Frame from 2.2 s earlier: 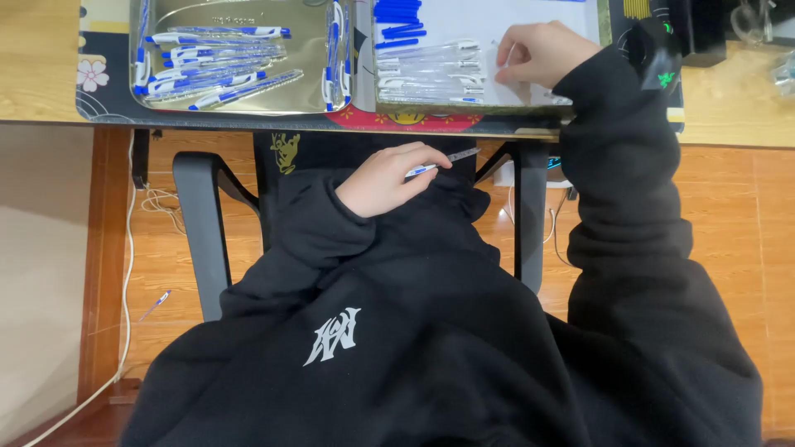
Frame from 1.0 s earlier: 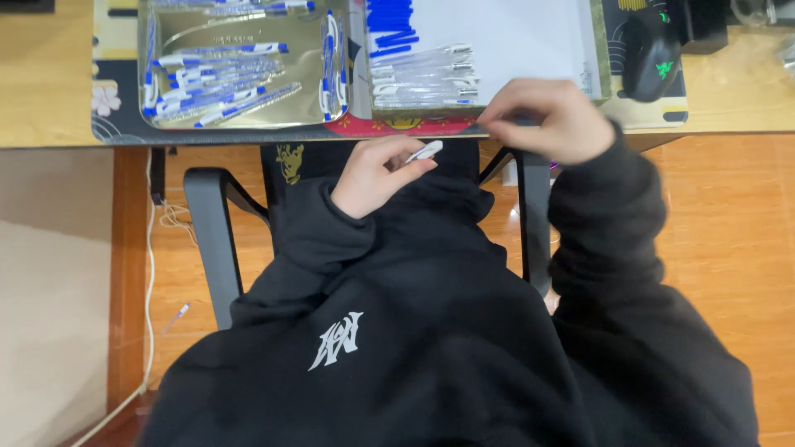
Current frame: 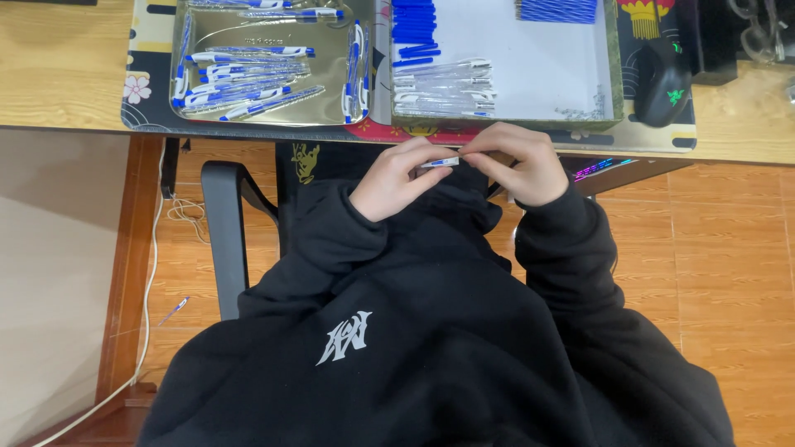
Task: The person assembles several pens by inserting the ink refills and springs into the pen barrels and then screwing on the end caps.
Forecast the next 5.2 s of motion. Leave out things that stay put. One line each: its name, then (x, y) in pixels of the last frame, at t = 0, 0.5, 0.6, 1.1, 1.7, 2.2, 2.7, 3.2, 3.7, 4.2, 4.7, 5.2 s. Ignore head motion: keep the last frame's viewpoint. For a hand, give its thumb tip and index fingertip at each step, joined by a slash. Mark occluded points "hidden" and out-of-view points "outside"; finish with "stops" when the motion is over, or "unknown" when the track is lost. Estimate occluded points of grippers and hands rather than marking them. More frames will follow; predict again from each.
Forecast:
clear pen barrel with white and blue clip: (431, 165) (428, 156) (428, 157) (432, 159) (431, 160) (406, 143) (402, 143) (388, 139) (397, 143) (397, 130) (401, 132) (404, 135)
thin blue ink refill: hidden hidden hidden hidden (524, 46) (491, 80) (447, 126) (460, 110) (448, 122) hidden hidden hidden
left hand: (448, 168)/(457, 152) (444, 160)/(450, 144) (445, 161)/(449, 146) (447, 164)/(453, 151) (447, 165)/(453, 152) (425, 139)/(436, 124) (425, 138)/(432, 131) (416, 129)/(417, 128) (424, 137)/(423, 127) (418, 129)/(414, 106) (419, 132)/(421, 120) (422, 134)/(426, 123)
right hand: (470, 152)/(461, 148) (453, 155)/(452, 127) (491, 89)/(486, 84) (534, 38)/(544, 29) (532, 42)/(546, 39) (492, 93)/(485, 82) (460, 129)/(456, 124) (487, 101)/(482, 101) (478, 103)/(467, 107) (442, 45)/(436, 64) (416, 58)/(417, 43) (431, 51)/(434, 45)

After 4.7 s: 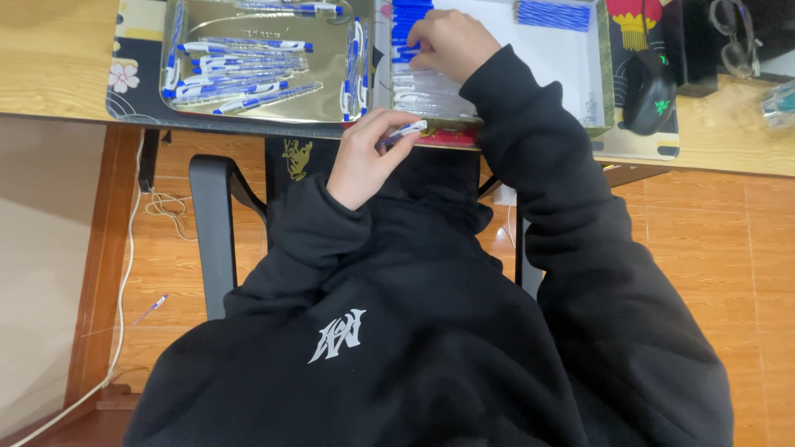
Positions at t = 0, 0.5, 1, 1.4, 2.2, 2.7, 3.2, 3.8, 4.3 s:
clear pen barrel with white and blue clip: (399, 133) (402, 136) (406, 140) (406, 143) (389, 142) (390, 155) (392, 150) (395, 154) (397, 155)
blue pen end cap: hidden hidden hidden (416, 49) (450, 129) (446, 136) (442, 136) (442, 139) (439, 145)
left hand: (417, 134)/(419, 122) (420, 136)/(424, 125) (423, 144)/(426, 130) (423, 145)/(427, 134) (415, 136)/(423, 127) (418, 141)/(429, 135) (419, 145)/(425, 134) (423, 147)/(428, 137) (424, 151)/(429, 142)
right hand: (411, 60)/(413, 44) (427, 53)/(429, 47) (416, 40)/(427, 44) (406, 51)/(413, 46) (457, 127)/(451, 117) (454, 133)/(444, 129) (453, 133)/(443, 130) (452, 141)/(446, 129) (448, 146)/(445, 136)

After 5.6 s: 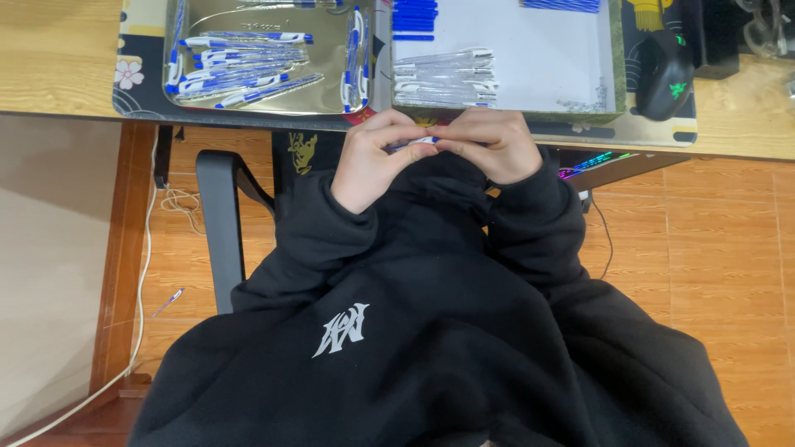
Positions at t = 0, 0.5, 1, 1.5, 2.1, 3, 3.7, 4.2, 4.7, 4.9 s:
clear pen barrel with white and blue clip: (409, 144) (405, 146) (415, 142) (432, 148) (440, 146) stops
left hand: (435, 148)/(429, 132) (435, 150)/(428, 135) (440, 150)/(433, 127) (429, 151)/(442, 137) (436, 152)/(447, 131) (441, 154)/(451, 135) stops
right hand: (440, 143)/(431, 133) (440, 143)/(430, 131) (443, 135)/(436, 125) (462, 140)/(435, 144) (470, 134)/(443, 141) (480, 138)/(448, 149) (478, 135)/(451, 147) (476, 133)/(453, 143) (484, 127)/(448, 139) (476, 126)/(454, 137)

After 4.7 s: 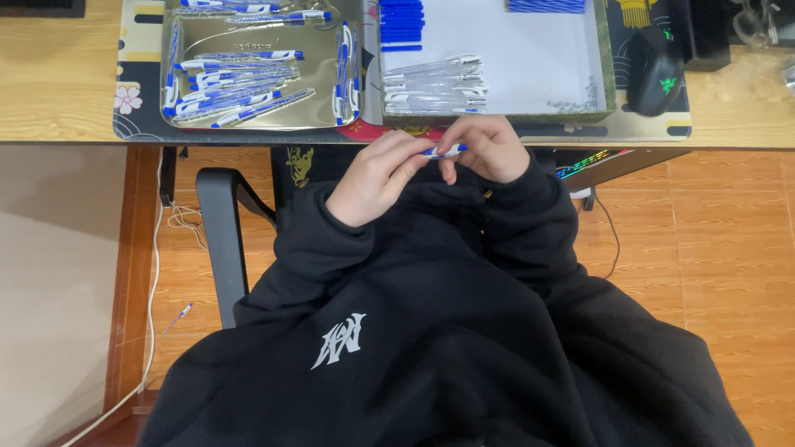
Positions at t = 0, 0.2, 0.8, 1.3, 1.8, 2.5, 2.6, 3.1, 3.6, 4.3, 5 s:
clear pen barrel with white and blue clip: (434, 153) (433, 154) (434, 151) (436, 149) (434, 148) (318, 61) (308, 54) (317, 57) (331, 56) stops
left hand: (424, 158)/(437, 143) (430, 162)/(441, 140) (421, 155)/(438, 140) (429, 159)/(442, 131) (429, 158)/(440, 133) (314, 70)/(313, 54) (304, 63)/(303, 44) (313, 60)/(318, 58) (335, 67)/(334, 51) (338, 69)/(334, 66) (408, 84)/(408, 61)
right hand: (471, 132)/(438, 146) (464, 132)/(444, 143) (472, 121)/(439, 142) (469, 117)/(441, 139) (466, 117)/(444, 138) (457, 116)/(434, 117) (455, 116)/(434, 120) stops

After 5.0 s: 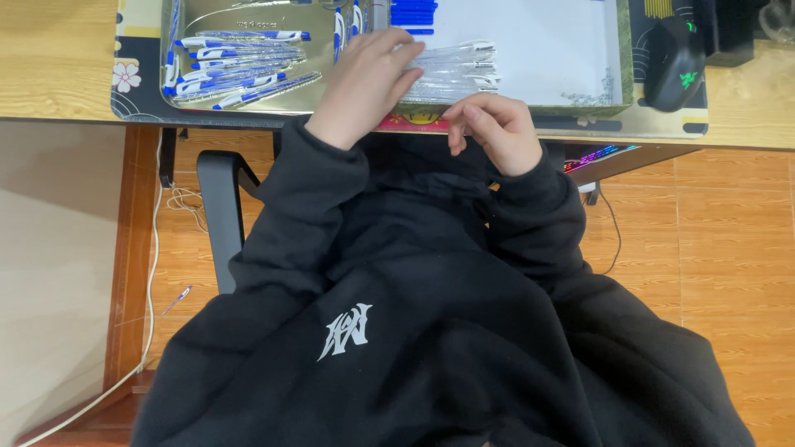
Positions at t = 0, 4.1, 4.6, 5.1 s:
clear pen barrel with white clip: hidden (442, 112) (446, 138) (433, 131)
left hand: (418, 71)/(419, 47) (426, 145)/(442, 121) (432, 151)/(448, 142) (432, 146)/(434, 130)
right hand: (464, 109)/(444, 116) (579, 29)/(572, 42) (484, 110)/(481, 108) (478, 116)/(475, 114)

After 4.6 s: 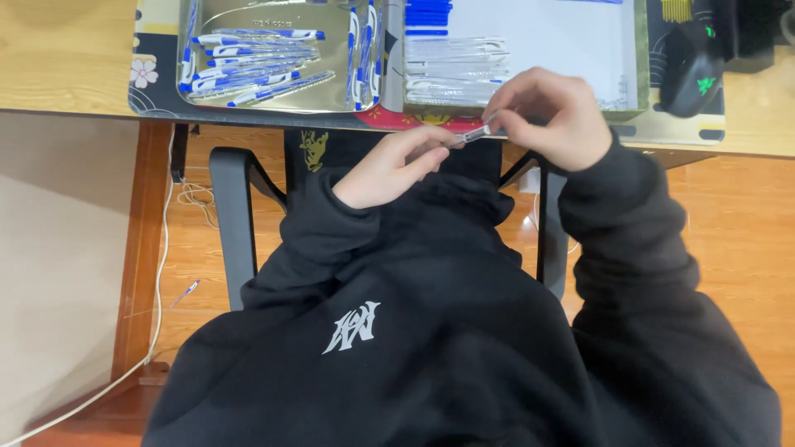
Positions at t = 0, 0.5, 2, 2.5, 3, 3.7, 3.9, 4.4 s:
clear pen barrel with white clip: (457, 140) (445, 132) (450, 135) (446, 133) stops
left hand: (443, 153)/(460, 144) (443, 147)/(445, 132) stops
right hand: (497, 112)/(494, 110) (490, 118)/(488, 116) (494, 121)/(494, 117) (482, 125)/(480, 120) (504, 82)/(496, 80) (565, 28)/(576, 14) (567, 25)/(572, 11) (567, 22)/(572, 7)

